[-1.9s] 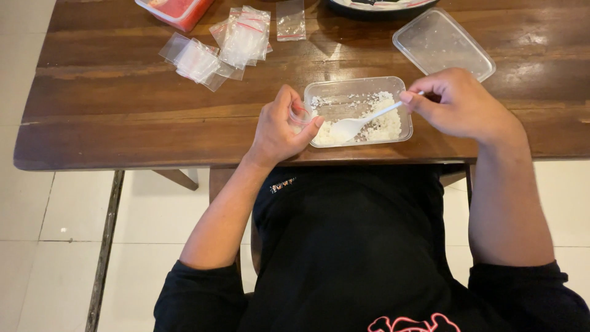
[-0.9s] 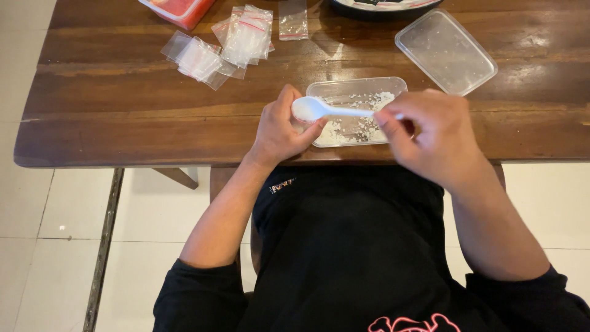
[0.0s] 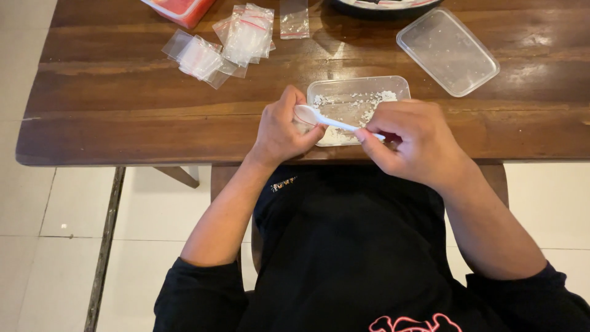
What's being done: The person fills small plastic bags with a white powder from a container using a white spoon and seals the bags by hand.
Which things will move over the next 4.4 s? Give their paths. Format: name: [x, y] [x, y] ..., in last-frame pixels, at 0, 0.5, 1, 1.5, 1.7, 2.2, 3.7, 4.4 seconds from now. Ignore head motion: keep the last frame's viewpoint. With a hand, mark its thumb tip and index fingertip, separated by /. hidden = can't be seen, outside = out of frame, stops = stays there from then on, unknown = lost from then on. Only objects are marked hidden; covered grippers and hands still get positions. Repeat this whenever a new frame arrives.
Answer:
white plastic spoon: [338, 124] [391, 82] [380, 99] [383, 101] [385, 100] [386, 89] [389, 86] [357, 121]
small zip bag with white powder: [302, 123] [304, 116] [313, 121] [317, 128] [319, 129] [317, 127] [312, 124] [314, 129]
left hand: [326, 126]/[301, 109] [328, 118]/[301, 108] [337, 127]/[308, 112] [342, 138]/[313, 117] [345, 140]/[313, 119] [342, 139]/[312, 117] [332, 126]/[307, 114] [340, 132]/[311, 116]
right hand: [356, 126]/[376, 144] [436, 61]/[443, 91] [421, 72]/[441, 98] [421, 71]/[441, 97] [425, 70]/[443, 96] [428, 63]/[442, 90] [431, 65]/[436, 100] [380, 112]/[392, 135]

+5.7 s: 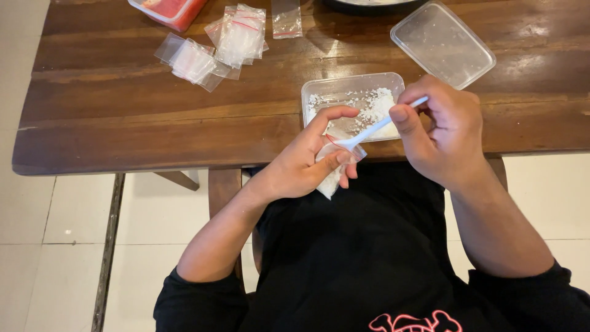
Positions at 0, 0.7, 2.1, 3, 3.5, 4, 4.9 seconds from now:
white plastic spoon: [373, 128] [380, 126] [389, 123] [387, 124] [435, 97] [381, 89] [375, 107]
small zip bag with white powder: [333, 169] [332, 167] [338, 164] [328, 163] [318, 154] [278, 105] [238, 100]
left hand: [346, 154]/[357, 113] [341, 147]/[355, 110] [348, 150]/[355, 105] [335, 145]/[348, 105] [328, 134]/[334, 99] [269, 82]/[280, 83] [232, 71]/[218, 79]
right hand: [391, 102]/[398, 110] [406, 103]/[415, 110] [412, 101]/[422, 111] [413, 107]/[428, 114] [482, 75]/[479, 93] [400, 67]/[407, 81] [418, 90]/[428, 84]

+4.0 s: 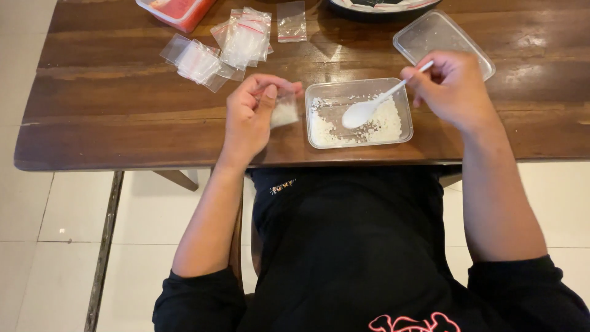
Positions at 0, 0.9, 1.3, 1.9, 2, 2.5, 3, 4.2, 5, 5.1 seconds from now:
white plastic spoon: [385, 95] [378, 114] stops
small zip bag with white powder: [283, 108] [243, 102] [254, 117] [233, 119] [234, 119] [234, 120] [234, 118] [256, 131] stops
left hand: [276, 85]/[286, 86] [238, 73]/[224, 80] [256, 105]/[247, 74] [240, 108]/[221, 94] [241, 110]/[222, 95] [246, 111]/[225, 94] [248, 111]/[225, 91] [268, 119]/[251, 114] stops
right hand: [403, 73]/[409, 87] [420, 97]/[430, 91] [377, 191]/[365, 158] [373, 129]/[375, 120] [367, 120]/[373, 114] [275, 180]/[268, 137] [282, 152]/[285, 122] [356, 52]/[340, 41] [405, 58]/[370, 54] [399, 65]/[364, 57]

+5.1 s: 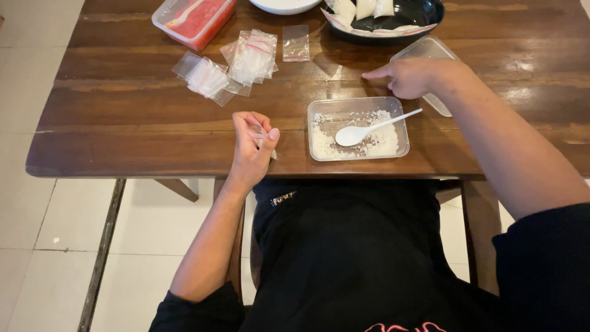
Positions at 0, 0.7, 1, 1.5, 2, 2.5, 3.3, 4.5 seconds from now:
small zip bag with white powder: [261, 140] [261, 138] [261, 138] [261, 138] [267, 142] [298, 131] [300, 133] [304, 137]
left hand: [274, 130]/[258, 125] [275, 128]/[258, 124] [273, 129]/[257, 124] [272, 127]/[257, 124] [281, 130]/[266, 126] [320, 128]/[300, 117] [317, 122]/[302, 119] [327, 143]/[303, 129]
right hand: [396, 82]/[363, 75] [362, 121]/[364, 116] [349, 75]/[328, 65] [341, 66]/[323, 52] [359, 123]/[357, 115] [406, 116]/[405, 100] [393, 126]/[385, 122] [408, 120]/[398, 120]

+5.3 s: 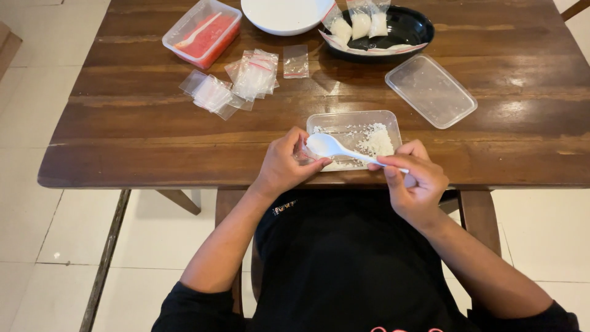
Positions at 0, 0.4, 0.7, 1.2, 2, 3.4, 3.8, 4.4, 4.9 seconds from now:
white plastic spoon: [357, 155] [338, 170] [348, 180] [359, 163] [353, 151] [369, 141] [351, 162] [377, 139] [382, 152]
small zip bag with white powder: [305, 154] [305, 158] [307, 170] [305, 168] [298, 151] [304, 155] [308, 161] [299, 156] [299, 156]
left hand: [326, 161]/[305, 145] [326, 166]/[306, 149] [329, 175]/[308, 161] [328, 175]/[306, 160] [317, 147]/[298, 139] [326, 159]/[301, 147] [328, 167]/[306, 151] [322, 158]/[301, 148] [321, 156]/[301, 149]
right hand: [382, 168]/[374, 159] [359, 192]/[354, 185] [376, 202]/[363, 193] [392, 172]/[378, 169] [373, 154]/[366, 153] [404, 141]/[390, 141] [375, 174]/[366, 168] [420, 134]/[399, 139] [414, 135]/[399, 146]

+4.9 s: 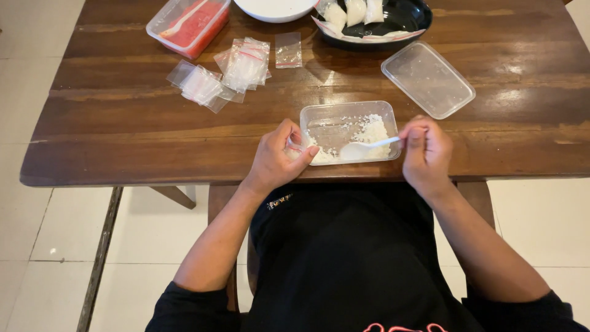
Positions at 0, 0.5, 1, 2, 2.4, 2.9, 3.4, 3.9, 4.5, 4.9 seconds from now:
white plastic spoon: [379, 144] [370, 135] [369, 139] [343, 180] [347, 173] [379, 124] [364, 143] [371, 135] [374, 141] [347, 167]
small zip bag with white powder: [294, 149] [294, 149] [299, 151] [308, 170] [306, 170] [289, 149] [296, 154] [295, 154] [304, 163] [305, 165]
left hand: [316, 149]/[295, 142] [317, 150]/[295, 142] [322, 157]/[299, 144] [330, 173]/[312, 158] [329, 175]/[311, 157] [314, 152]/[294, 143] [320, 156]/[302, 146] [321, 156]/[300, 146] [329, 161]/[301, 152] [330, 167]/[306, 155]
right hand: [413, 126]/[396, 138] [401, 119]/[387, 131] [412, 136]/[391, 139] [372, 207]/[354, 194] [383, 192]/[363, 185] [428, 115]/[405, 122] [402, 125]/[384, 139] [411, 116]/[393, 128] [426, 140]/[403, 141] [382, 189]/[365, 178]

